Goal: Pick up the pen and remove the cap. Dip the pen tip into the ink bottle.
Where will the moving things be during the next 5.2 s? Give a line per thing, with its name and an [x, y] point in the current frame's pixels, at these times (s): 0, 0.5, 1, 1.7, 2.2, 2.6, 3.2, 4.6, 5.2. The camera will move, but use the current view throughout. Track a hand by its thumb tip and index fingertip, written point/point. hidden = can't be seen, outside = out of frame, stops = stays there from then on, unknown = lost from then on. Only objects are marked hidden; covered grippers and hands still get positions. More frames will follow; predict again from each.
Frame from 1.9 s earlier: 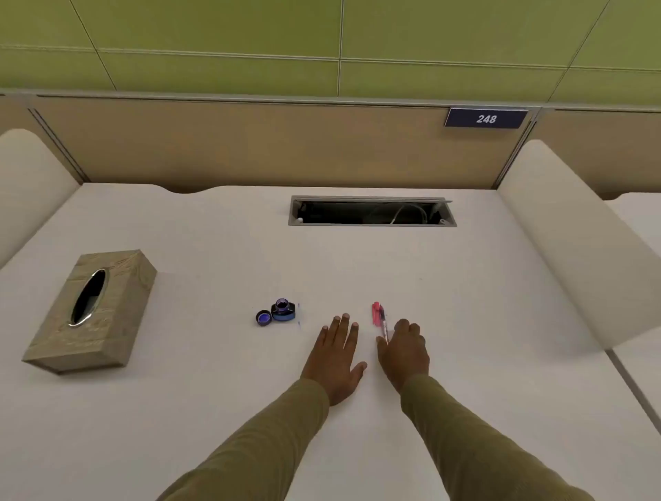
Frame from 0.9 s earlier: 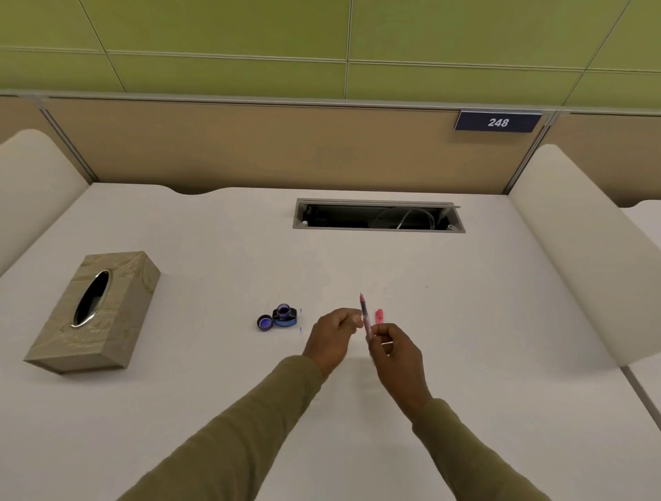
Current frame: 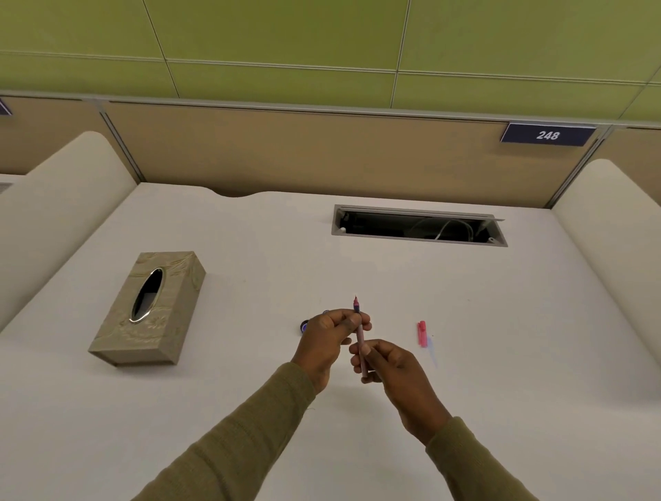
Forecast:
pink fountain pen (nib section with ink converter): [357, 312] [342, 307] [334, 301] [337, 300] [342, 302] [346, 304] [348, 315] [366, 343] [367, 326]
patterned silver-pink pen barrel: [362, 353] [346, 341] [336, 335] [341, 335] [347, 345] [350, 344] [363, 368] [434, 349] [439, 345]
left hand: [354, 317]/[368, 320] [343, 313]/[354, 315] [338, 305]/[344, 311] [340, 304]/[348, 309] [345, 308]/[353, 312] [347, 309]/[356, 313] [346, 301]/[354, 303] [363, 325]/[370, 327] [360, 313]/[366, 309]
right hand: [366, 342]/[350, 351] [341, 342]/[345, 347] [339, 345]/[331, 348] [344, 336]/[333, 338] [356, 334]/[333, 336] [350, 341]/[342, 337] [360, 356]/[349, 358] [440, 338]/[442, 339] [393, 346]/[379, 347]

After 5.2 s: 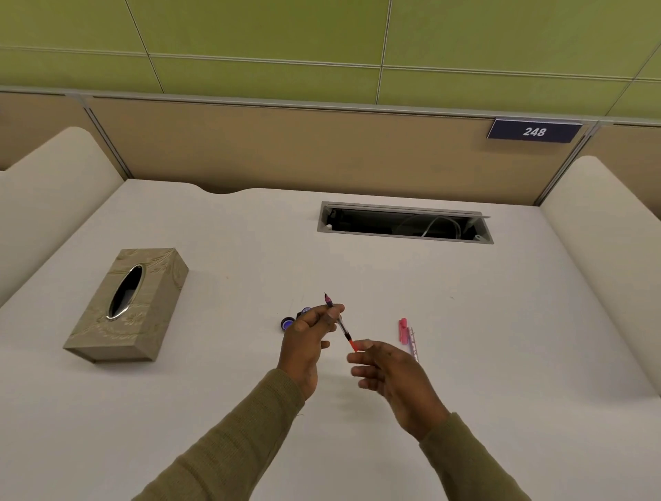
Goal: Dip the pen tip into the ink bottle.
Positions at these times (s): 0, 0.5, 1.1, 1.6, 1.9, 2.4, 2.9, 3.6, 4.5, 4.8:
pink fountain pen (nib section with ink converter): [342, 323] [331, 299] [311, 297] stops
left hand: [334, 311]/[341, 307] [290, 290]/[295, 281] [310, 304]/[311, 298] [308, 307]/[309, 302] stops
right hand: [368, 344]/[354, 345] [363, 299]/[358, 297] [321, 279]/[317, 280] [316, 282]/[311, 282] [312, 284]/[308, 284] [313, 285]/[308, 287] [309, 284]/[310, 281] [308, 282]/[308, 284] [307, 284]/[308, 285] [311, 287]/[307, 286]

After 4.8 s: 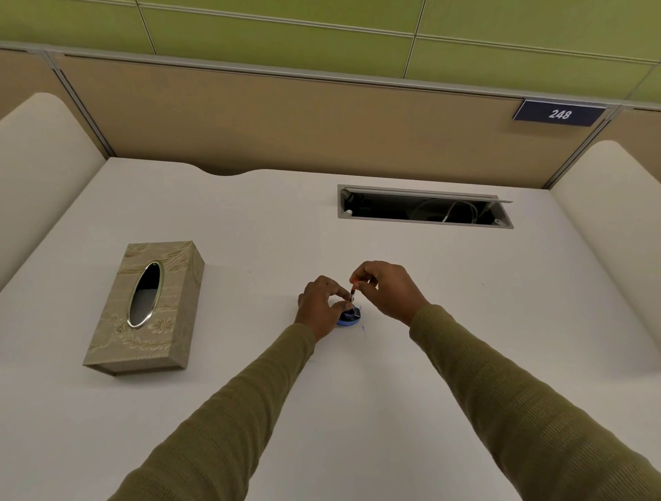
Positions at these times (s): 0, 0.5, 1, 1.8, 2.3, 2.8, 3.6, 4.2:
right hand: [358, 283]/[354, 282] [356, 283]/[357, 282] [360, 282]/[354, 279] [359, 283]/[357, 284] [357, 283]/[355, 279] [358, 283]/[357, 284] [358, 282]/[359, 284] [372, 292]/[367, 294]

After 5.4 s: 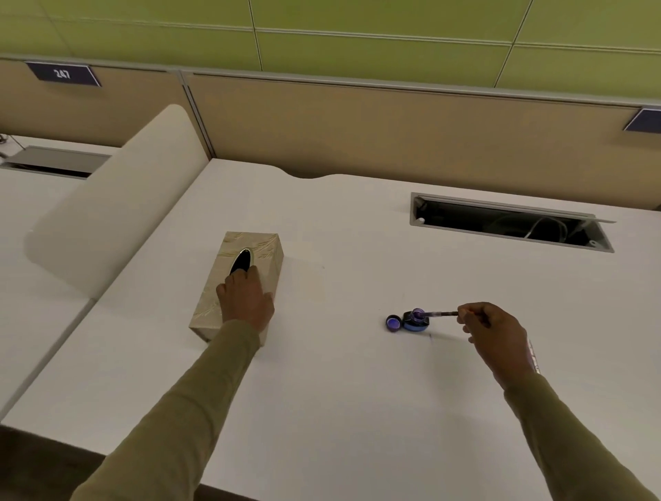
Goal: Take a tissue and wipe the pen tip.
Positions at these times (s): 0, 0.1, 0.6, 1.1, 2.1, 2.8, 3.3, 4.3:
pink fountain pen (nib section with ink converter): [442, 314] [442, 314] [441, 314] [436, 312] [434, 312] [435, 314] [441, 313] [437, 334]
white tissue: hidden hidden hidden hidden hidden [242, 246] [261, 257] [402, 315]
left hand: [267, 294]/[253, 278] [265, 296]/[254, 277] [259, 280]/[250, 262] [244, 276]/[249, 266] [249, 264]/[251, 262] [227, 242]/[220, 243] [240, 238]/[240, 239] [359, 301]/[379, 306]
right hand: [468, 312]/[459, 312] [467, 312]/[459, 313] [466, 314]/[457, 313] [461, 312]/[453, 312] [459, 310]/[451, 310] [461, 314]/[453, 312] [466, 315]/[460, 314] [447, 336]/[435, 333]

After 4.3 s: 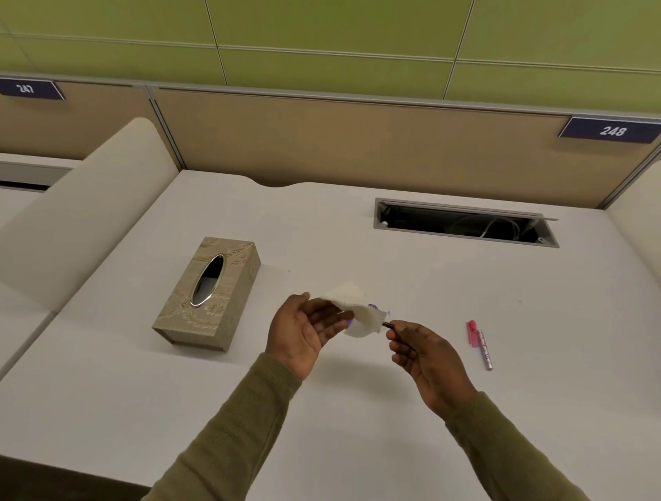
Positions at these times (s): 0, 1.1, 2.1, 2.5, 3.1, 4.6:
pink fountain pen (nib section with ink converter): [388, 325] [408, 335] [419, 353] [412, 353] [405, 350] [396, 330]
white tissue: [354, 309] [350, 310] [392, 330] [396, 324] [388, 320] [382, 325]
left hand: [314, 297]/[332, 302] [341, 307]/[342, 306] [382, 344]/[388, 333] [381, 337]/[382, 337] [372, 331]/[378, 328] [369, 327]/[381, 321]
right hand: [398, 327]/[387, 325] [429, 348]/[422, 345] [424, 354]/[417, 355] [415, 357]/[415, 362] [415, 349]/[403, 368] [409, 345]/[410, 349]

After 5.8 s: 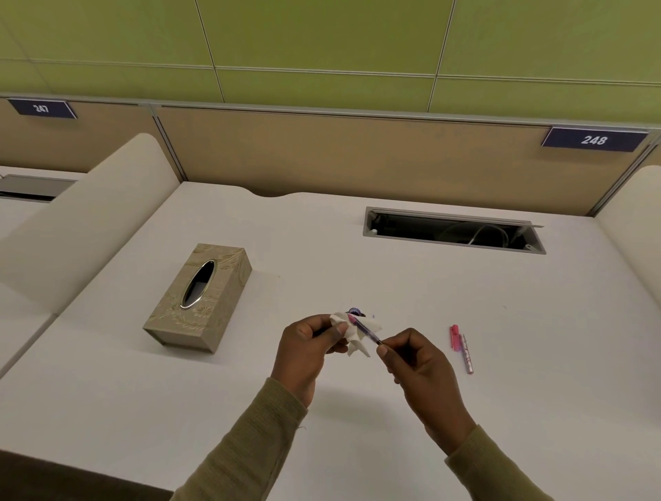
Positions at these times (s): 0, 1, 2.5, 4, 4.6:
pink fountain pen (nib section with ink converter): [369, 333] [369, 337] [381, 340] [370, 344] [382, 348]
white tissue: [353, 333] [350, 332] [358, 329] [353, 326] [351, 318]
right hand: [381, 349]/[383, 356] [381, 353]/[379, 361] [390, 356]/[387, 371] [376, 361]/[377, 376] [389, 354]/[373, 377]

